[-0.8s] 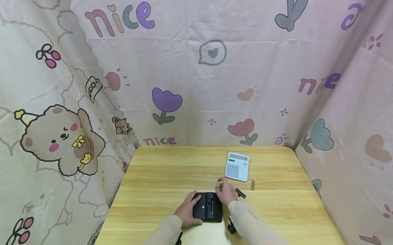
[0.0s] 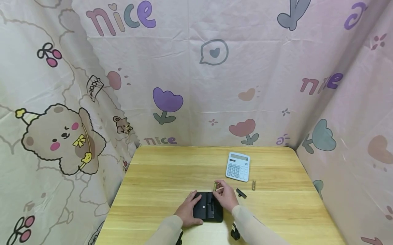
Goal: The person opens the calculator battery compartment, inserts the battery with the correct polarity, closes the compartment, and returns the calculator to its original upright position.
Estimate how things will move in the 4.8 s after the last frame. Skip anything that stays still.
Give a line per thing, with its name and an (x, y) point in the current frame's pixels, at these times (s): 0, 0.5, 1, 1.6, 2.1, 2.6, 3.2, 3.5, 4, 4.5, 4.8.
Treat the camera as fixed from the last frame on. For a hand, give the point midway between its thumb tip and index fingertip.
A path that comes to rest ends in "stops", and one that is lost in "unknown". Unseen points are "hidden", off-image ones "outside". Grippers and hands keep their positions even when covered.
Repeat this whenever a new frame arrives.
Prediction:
gold and green battery: (215, 186) (215, 190) (214, 194) (213, 198) (213, 201) stops
right hand: (210, 189) (210, 191) (210, 194) (208, 198) (208, 200) (208, 202) stops

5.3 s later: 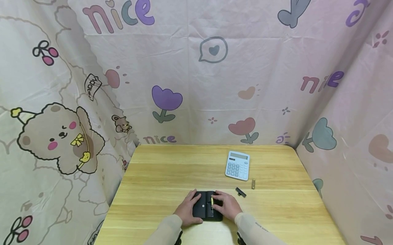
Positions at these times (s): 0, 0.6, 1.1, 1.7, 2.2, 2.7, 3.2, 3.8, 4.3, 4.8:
right hand: (208, 203) (208, 204) (208, 204) (207, 205) (207, 205) (208, 204) (209, 203) (226, 196) (235, 193) (238, 194)

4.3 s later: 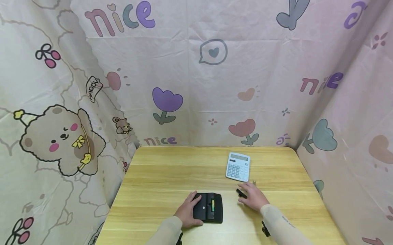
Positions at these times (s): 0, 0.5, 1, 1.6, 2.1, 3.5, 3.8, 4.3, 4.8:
black battery cover: (241, 194) (241, 193) (241, 193) (240, 193) (240, 194) (233, 197) (229, 197) (223, 199) (217, 201)
right hand: (235, 194) (238, 196) (239, 197) (235, 196) (235, 197) (227, 199) (224, 199) (218, 201) (211, 203)

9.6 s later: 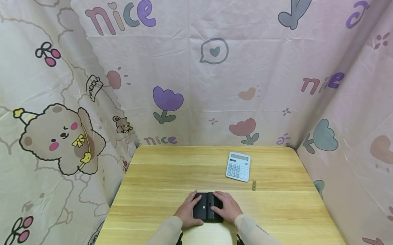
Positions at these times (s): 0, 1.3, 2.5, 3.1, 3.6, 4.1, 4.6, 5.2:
black calculator: (208, 208) (208, 208) (208, 208) (208, 206) (208, 206) (207, 206) (207, 204) (206, 197)
right hand: (209, 202) (208, 200) (210, 213) (209, 214) unknown

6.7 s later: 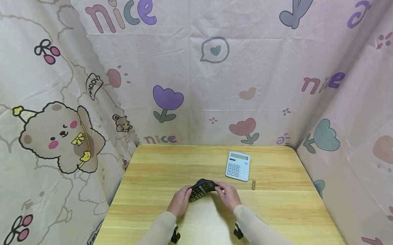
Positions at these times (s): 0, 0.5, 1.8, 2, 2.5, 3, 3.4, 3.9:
black calculator: (202, 189) (200, 189) (199, 190) (199, 191) (198, 191) (196, 191) (192, 188) (188, 186)
left hand: (188, 190) (185, 188) (187, 194) (187, 198) (187, 199) (186, 200) (182, 198) (179, 196)
right hand: (211, 187) (211, 183) (210, 182) (210, 182) (209, 182) (202, 182) (192, 187) (185, 194)

